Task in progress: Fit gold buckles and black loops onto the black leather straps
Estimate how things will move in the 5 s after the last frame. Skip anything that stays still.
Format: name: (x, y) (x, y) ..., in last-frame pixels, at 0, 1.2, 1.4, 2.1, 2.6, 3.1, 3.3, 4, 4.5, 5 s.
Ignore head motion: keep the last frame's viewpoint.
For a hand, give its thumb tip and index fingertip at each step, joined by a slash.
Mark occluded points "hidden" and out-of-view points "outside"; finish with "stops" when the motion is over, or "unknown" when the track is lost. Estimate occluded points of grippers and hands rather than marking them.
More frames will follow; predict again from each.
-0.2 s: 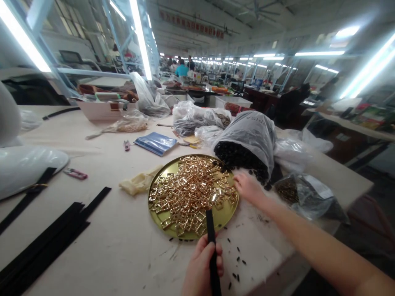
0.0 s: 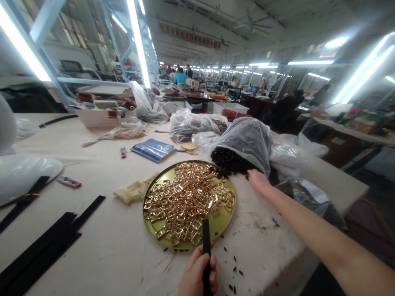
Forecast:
black leather strap: (207, 255) (231, 263) (233, 269) (231, 264) (234, 282) (237, 292) (235, 273) (211, 270) (224, 283) outside
gold buckle: hidden hidden hidden hidden hidden hidden hidden (227, 203) (236, 265) (237, 289)
small black loop: (248, 176) (238, 237) (241, 247) (241, 247) (241, 266) (240, 283) (235, 272) hidden hidden hidden
left hand: (212, 256)/(211, 246) (232, 277)/(236, 280) (230, 287)/(235, 295) (232, 279)/(235, 280) outside outside (233, 280)/(235, 293) (212, 252)/(217, 261) (238, 271)/(233, 271) (235, 294)/outside
right hand: (245, 179)/(245, 175) (241, 245)/(238, 235) (245, 253)/(239, 242) (246, 248)/(239, 240) (246, 269)/(239, 260) (244, 279)/(236, 267) (239, 274)/(233, 263) (228, 207)/(227, 208) (238, 267)/(241, 264) outside

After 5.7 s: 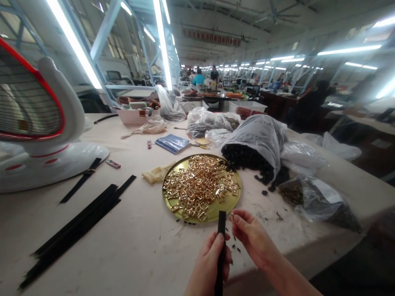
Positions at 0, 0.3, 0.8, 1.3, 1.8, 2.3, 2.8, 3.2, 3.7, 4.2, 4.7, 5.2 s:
black leather strap: (221, 249) (224, 234) (225, 243) (228, 249) (222, 241) (221, 250) (224, 257) (225, 260) (227, 251) (223, 231) (231, 232) (230, 239)
gold buckle: (230, 216) (230, 221) (235, 235) (233, 238) (230, 235) (223, 243) (230, 256) (232, 261) (233, 251) hidden hidden hidden
left hand: (226, 234)/(230, 241) (227, 241)/(230, 247) (221, 261)/(225, 258) (228, 264)/(232, 268) (218, 257)/(221, 253) (229, 251)/(228, 253) (232, 258)/(232, 268) (238, 266)/(235, 276) (234, 256)/(231, 265) (233, 230)/(230, 238) (240, 237)/(238, 244) (235, 251)/(237, 255)
right hand: (235, 219)/(234, 214) (234, 222)/(232, 216) (239, 239)/(234, 226) (237, 246)/(235, 232) (235, 236)/(232, 227) (227, 245)/(223, 241) (234, 250)/(233, 254) (238, 256)/(238, 262) (239, 258)/(234, 258) (264, 191)/(262, 190) (246, 225)/(249, 227) (246, 231)/(244, 233)

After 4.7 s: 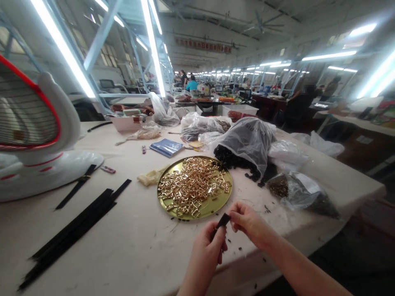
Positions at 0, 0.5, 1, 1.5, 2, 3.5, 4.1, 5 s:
black leather strap: (221, 224) (219, 233) (214, 238) (210, 239) (211, 249) (217, 237) (195, 223) (195, 223)
black leather strap: hidden hidden hidden hidden hidden hidden (67, 222) (209, 252)
gold buckle: hidden hidden (216, 235) (214, 235) (223, 231) hidden (220, 221) (220, 221)
small black loop: (230, 216) (227, 220) (218, 231) hidden hidden hidden hidden hidden
left hand: (226, 225)/(225, 232) (222, 237)/(225, 242) (218, 239)/(215, 222) (214, 238)/(211, 218) (215, 254)/(214, 252) (217, 239)/(218, 236) (119, 189)/(117, 190) (214, 256)/(215, 258)
right hand: (230, 214)/(234, 216) (230, 218)/(230, 221) (218, 232)/(220, 232) (215, 232)/(213, 231) (221, 238)/(231, 239) (217, 230)/(217, 231) (223, 221)/(222, 220) (247, 228)/(247, 246)

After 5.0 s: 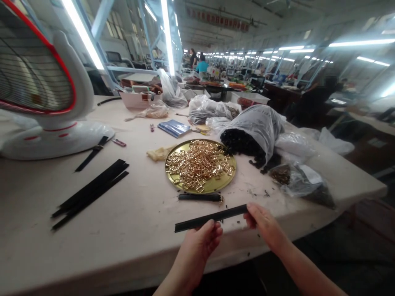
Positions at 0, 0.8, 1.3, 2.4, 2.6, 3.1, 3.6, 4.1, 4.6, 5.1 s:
black leather strap: (211, 219) (224, 212) (225, 210) (231, 231) (230, 230) (229, 211) (224, 200) (210, 190) (205, 199) (209, 227)
gold buckle: hidden hidden hidden hidden hidden hidden hidden (225, 166) (226, 174) (221, 200)
small black loop: hidden (249, 161) (252, 158) (248, 202) (245, 201) (237, 204) (226, 199) hidden hidden hidden
left hand: (215, 223)/(215, 225) (229, 199)/(232, 196) (226, 195)/(233, 196) (241, 215)/(241, 216) (238, 213)/(238, 215) (231, 214)/(231, 220) (225, 204)/(224, 203) (213, 190)/(215, 192) (213, 188)/(212, 193) (225, 205)/(221, 205)
right hand: (247, 203)/(245, 218) (253, 160)/(251, 159) (253, 161)/(252, 162) (252, 197)/(244, 199) (247, 200)/(240, 200) (237, 201)/(233, 198) (228, 198)/(224, 198) (225, 169)/(225, 168) (226, 171)/(223, 175) (223, 206)/(217, 195)

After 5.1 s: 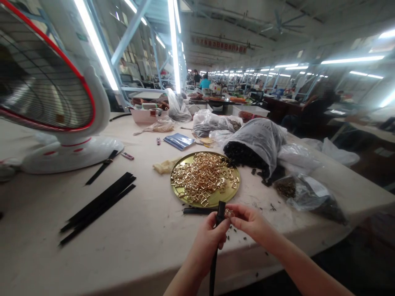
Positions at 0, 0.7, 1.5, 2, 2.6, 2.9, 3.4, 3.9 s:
black leather strap: (217, 243) (218, 237) (217, 234) (217, 241) (220, 252) (219, 252) (218, 226) (218, 246)
left hand: (231, 219)/(228, 219) (224, 212)/(229, 216) (223, 213)/(224, 217) (226, 216)/(224, 220) (232, 223)/(228, 227) (229, 225)/(228, 227) (225, 222)/(223, 224) (225, 230)/(222, 232)
right hand: (230, 220)/(223, 208) (229, 218)/(225, 214) (225, 210)/(223, 212) (226, 215)/(222, 218) (229, 214)/(226, 220) (227, 213)/(227, 224) (224, 214)/(225, 223) (224, 220)/(226, 227)

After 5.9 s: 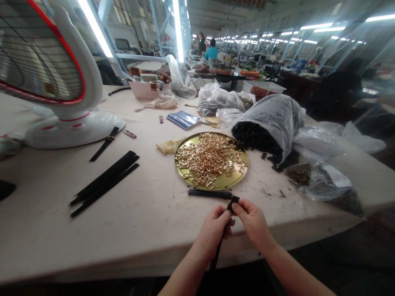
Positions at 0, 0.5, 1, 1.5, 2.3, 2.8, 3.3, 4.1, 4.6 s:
black leather strap: (222, 233) (225, 232) (223, 241) (219, 238) (219, 226) (227, 231) (225, 237) (227, 215) hidden
gold buckle: (231, 201) (239, 203) (241, 205) (237, 206) (235, 218) (239, 218) (233, 217) (227, 215) hidden
left hand: (234, 211)/(231, 217) (233, 216)/(230, 217) (232, 224)/(231, 227) (231, 221)/(231, 224) (221, 228)/(227, 229) (227, 234)/(231, 232) (236, 224)/(233, 225) (231, 215)/(223, 222) unknown
right hand: (233, 205)/(231, 209) (243, 205)/(238, 204) (245, 211)/(243, 207) (241, 211)/(239, 204) (240, 217)/(235, 211) (247, 222)/(242, 212) (236, 217)/(233, 213) (227, 209)/(228, 216) unknown

